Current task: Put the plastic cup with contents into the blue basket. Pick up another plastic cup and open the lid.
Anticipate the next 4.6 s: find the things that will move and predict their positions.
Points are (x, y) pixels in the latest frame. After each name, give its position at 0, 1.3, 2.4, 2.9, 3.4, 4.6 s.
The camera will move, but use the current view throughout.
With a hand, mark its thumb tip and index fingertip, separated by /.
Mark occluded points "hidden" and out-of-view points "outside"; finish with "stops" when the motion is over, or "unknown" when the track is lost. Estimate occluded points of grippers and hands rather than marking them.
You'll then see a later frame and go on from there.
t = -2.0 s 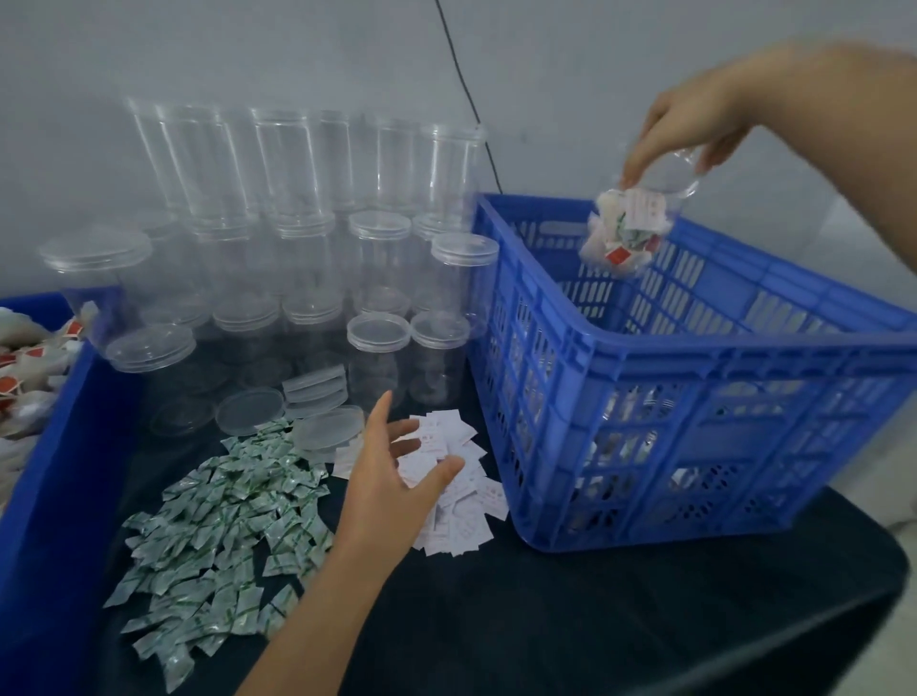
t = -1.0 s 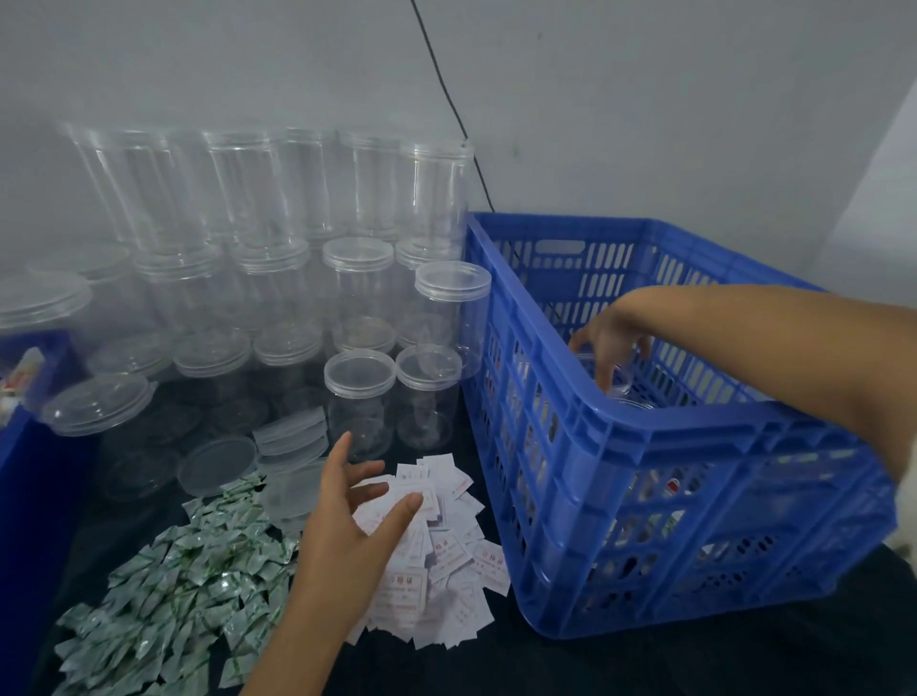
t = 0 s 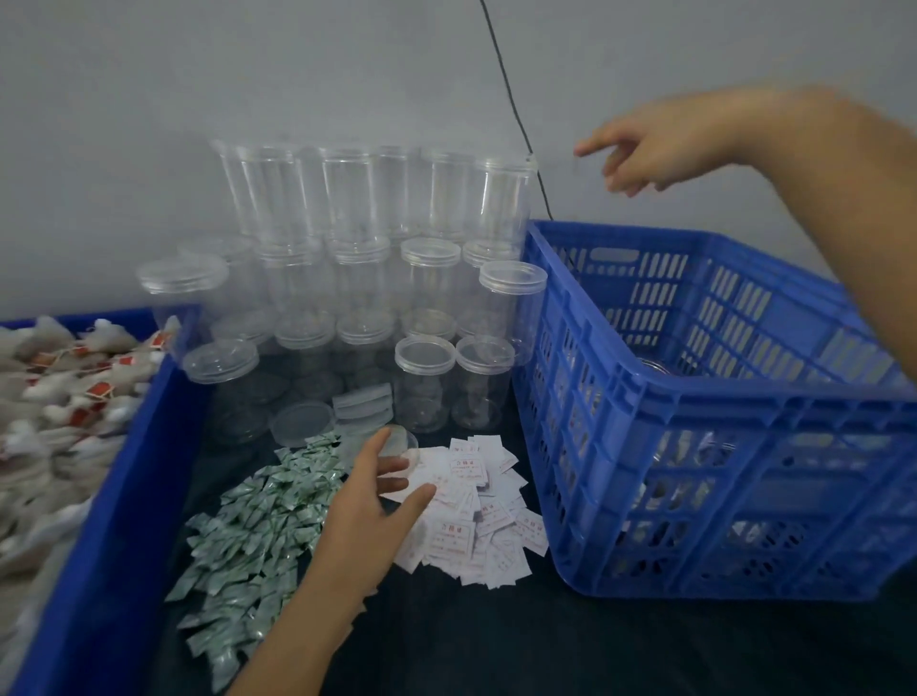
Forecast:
clear plastic cup: (424, 392) (424, 392) (409, 363) (273, 387) (293, 504) (269, 521)
clear round screw lid: (424, 353) hidden (392, 314) (249, 302) hidden (330, 528)
left hand: (429, 485)/(392, 422) (276, 534)/(243, 483) (298, 534)/(275, 486) (307, 453)/(224, 379) (299, 576)/(242, 479) (262, 584)/(287, 480)
right hand: (607, 184)/(568, 152) (368, 367)/(410, 328) (364, 342)/(399, 287) (177, 318)/(252, 271) (248, 429)/(285, 450) (301, 471)/(308, 496)

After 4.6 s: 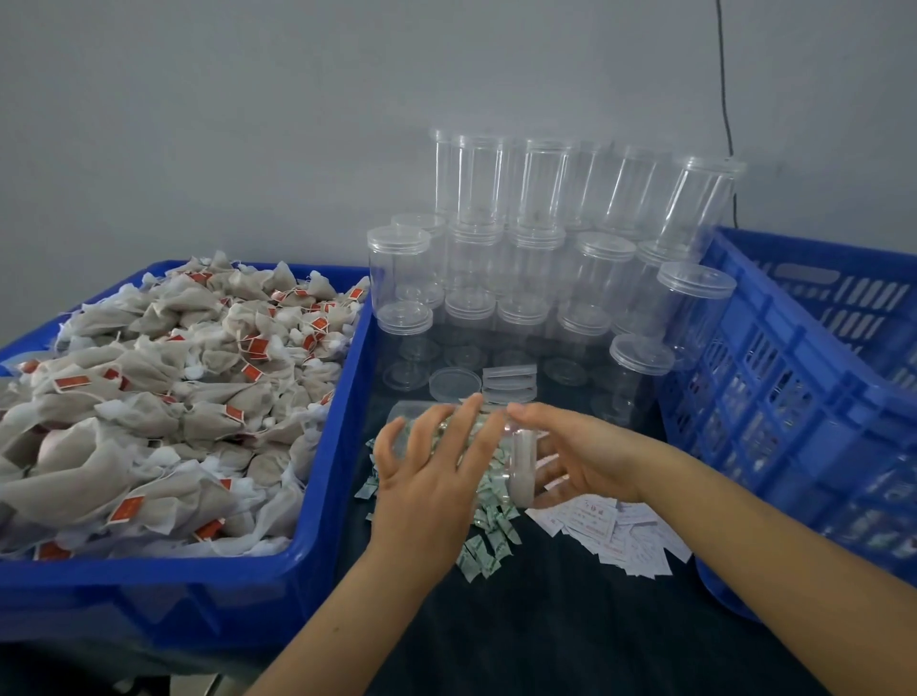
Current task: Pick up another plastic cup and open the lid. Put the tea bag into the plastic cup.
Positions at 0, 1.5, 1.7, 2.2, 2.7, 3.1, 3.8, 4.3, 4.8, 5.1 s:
clear plastic cup: (451, 452) (459, 428) (462, 428) (464, 435) (474, 433) (465, 415) (414, 480) (412, 499) stops
clear round screw lid: (523, 465) (561, 388) (561, 389) (556, 392) stops
tea bag with red tag: hidden hidden hidden hidden hidden hidden hidden hidden (305, 352) (395, 393)
left hand: (446, 500)/(487, 418) (502, 478)/(439, 385) (507, 481)/(446, 385) (509, 484)/(449, 387) (522, 486)/(458, 390) (513, 473)/(450, 364) (212, 424)/(220, 417) (214, 409)/(225, 403) (309, 350)/(296, 348) (398, 390)/(394, 384)
right hand: (505, 411)/(488, 439) (537, 383)/(573, 380) (541, 385)/(577, 380) (536, 387)/(573, 384) (547, 354)/(551, 336) (461, 458)/(478, 349) (387, 507)/(423, 395) (384, 526)/(421, 412) stops

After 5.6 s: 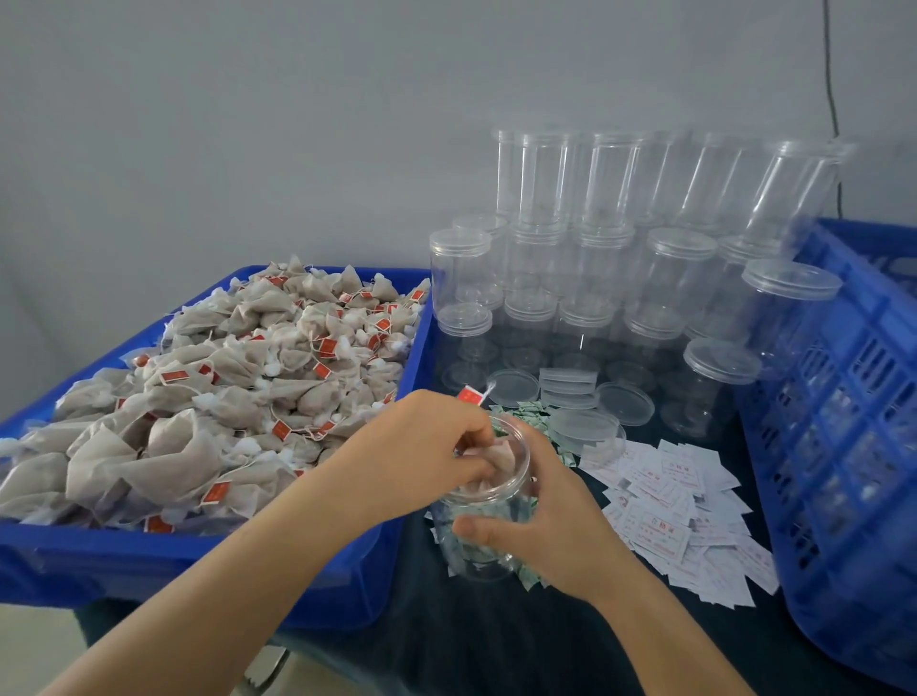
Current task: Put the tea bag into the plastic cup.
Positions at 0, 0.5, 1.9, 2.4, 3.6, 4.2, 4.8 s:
clear plastic cup: (484, 501) (491, 502) (475, 508) (470, 518) (458, 520) (440, 511) (439, 511)
tea bag with red tag: (491, 462) hidden (489, 568) (484, 580) (472, 583) (445, 573) hidden
tea bag with red tag: hidden hidden hidden hidden (359, 404) (392, 422) (443, 476)
left hand: (498, 460)/(493, 455) (503, 461)/(504, 478) (456, 403)/(460, 422) (358, 419)/(374, 390) (359, 367)/(353, 374) (389, 402)/(389, 394) (450, 447)/(447, 447)
right hand: (450, 532)/(478, 423) (452, 530)/(487, 413) (449, 558)/(481, 436) (447, 578)/(481, 444) (438, 572)/(462, 451) (419, 566)/(449, 429) (414, 572)/(442, 426)

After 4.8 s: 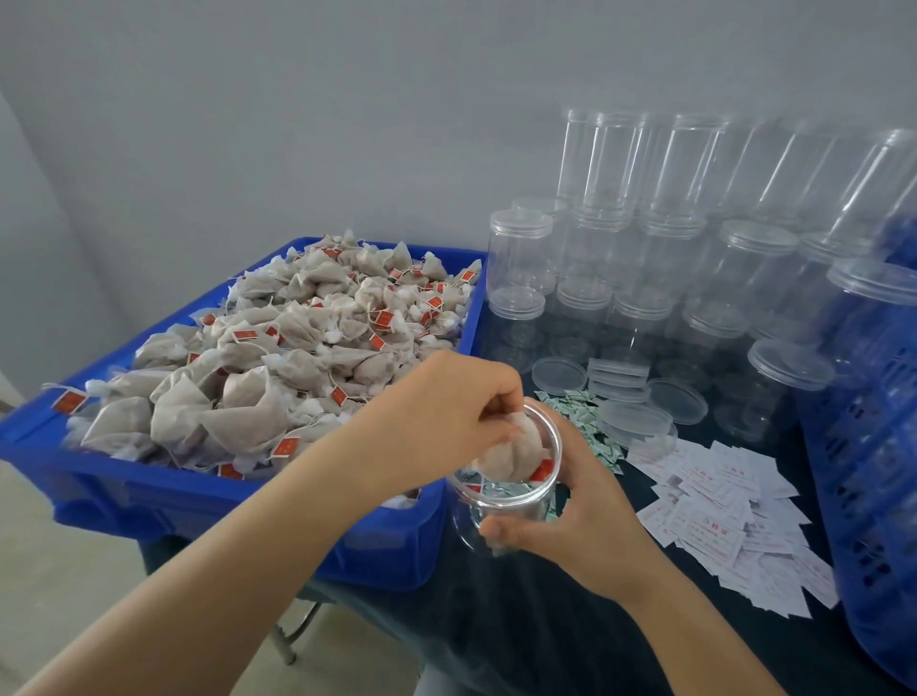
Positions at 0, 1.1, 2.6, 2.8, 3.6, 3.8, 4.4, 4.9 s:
clear plastic cup: (503, 485) (521, 483) (517, 498) (516, 492) (510, 492) (508, 494) (517, 498) (514, 502)
tea bag with red tag: (510, 451) hidden hidden hidden (507, 509) (504, 510) (514, 515) (509, 520)
left hand: (519, 423)/(516, 422) (528, 451)/(529, 445) unknown
right hand: (480, 540)/(507, 403) (483, 541)/(523, 403) (490, 573)/(502, 427) (489, 556)/(506, 424) (492, 565)/(512, 425) (489, 565)/(510, 424) (495, 568)/(520, 427) (494, 567)/(521, 430)

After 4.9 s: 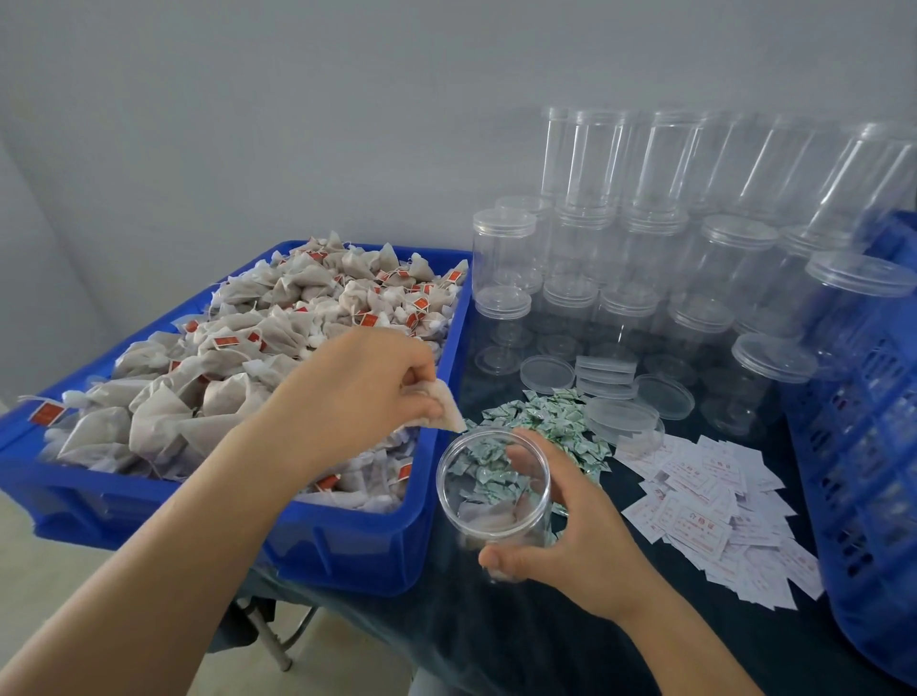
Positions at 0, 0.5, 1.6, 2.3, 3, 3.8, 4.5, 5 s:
clear plastic cup: (496, 504) (497, 505) (506, 508) (512, 507) (496, 509) (489, 505) (497, 515) (486, 521)
tea bag with red tag: (434, 406) (526, 432) hidden hidden (506, 519) (502, 510) (508, 517) (499, 525)
left hand: (448, 403)/(428, 392) (533, 429)/(527, 419) (518, 473)/(513, 497) (524, 496)/(513, 522) (470, 425)/(491, 439) (399, 415)/(418, 381) (402, 410)/(410, 399) (425, 359)/(412, 361)
right hand: (476, 570)/(503, 432) (471, 556)/(491, 438) (471, 572)/(492, 435) (480, 579)/(501, 433) (474, 586)/(496, 440) (468, 579)/(490, 436) (471, 586)/(496, 446) (464, 595)/(490, 459)

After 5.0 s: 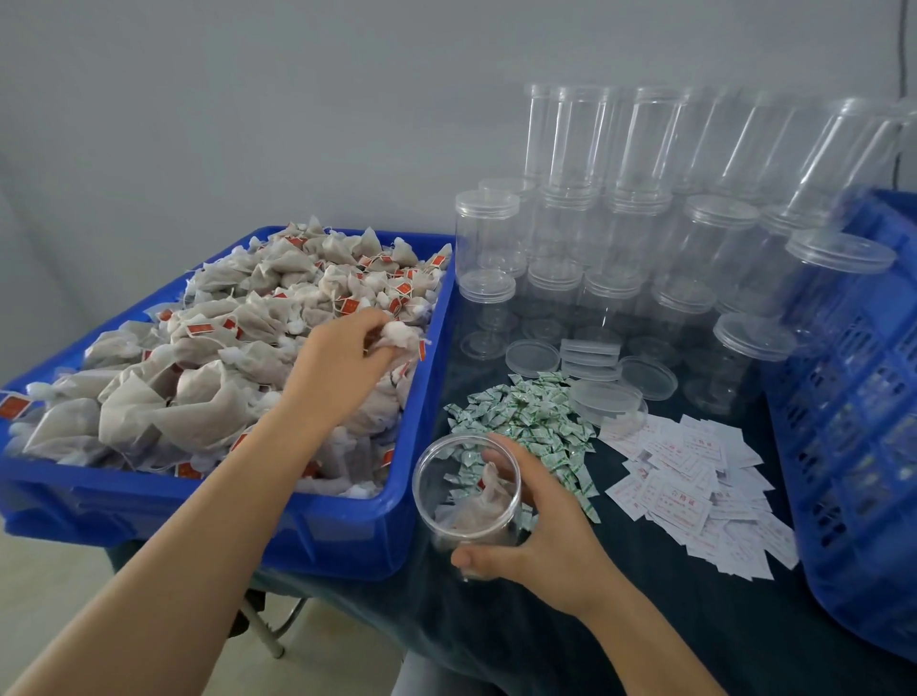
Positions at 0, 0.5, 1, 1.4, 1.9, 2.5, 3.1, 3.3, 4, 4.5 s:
clear plastic cup: (468, 504) (477, 512) (484, 512) (484, 513) (486, 514) (485, 514) (479, 509) stops
tea bag with red tag: (397, 344) (471, 448) (495, 496) (500, 516) hidden hidden (487, 510) stops
left hand: (406, 343)/(393, 345) (482, 460)/(478, 445) (490, 482)/(497, 488) (504, 509)/(513, 512) (504, 499)/(513, 510) (494, 503)/(506, 529) (417, 405)/(440, 415) (384, 376)/(402, 382) (385, 417)/(385, 407) (384, 391)/(369, 394)
right hand: (447, 577)/(472, 442) (448, 567)/(480, 450) (460, 559)/(476, 445) (461, 560)/(477, 444) (463, 561)/(478, 450) (452, 556)/(465, 450) (455, 564)/(472, 452) stops

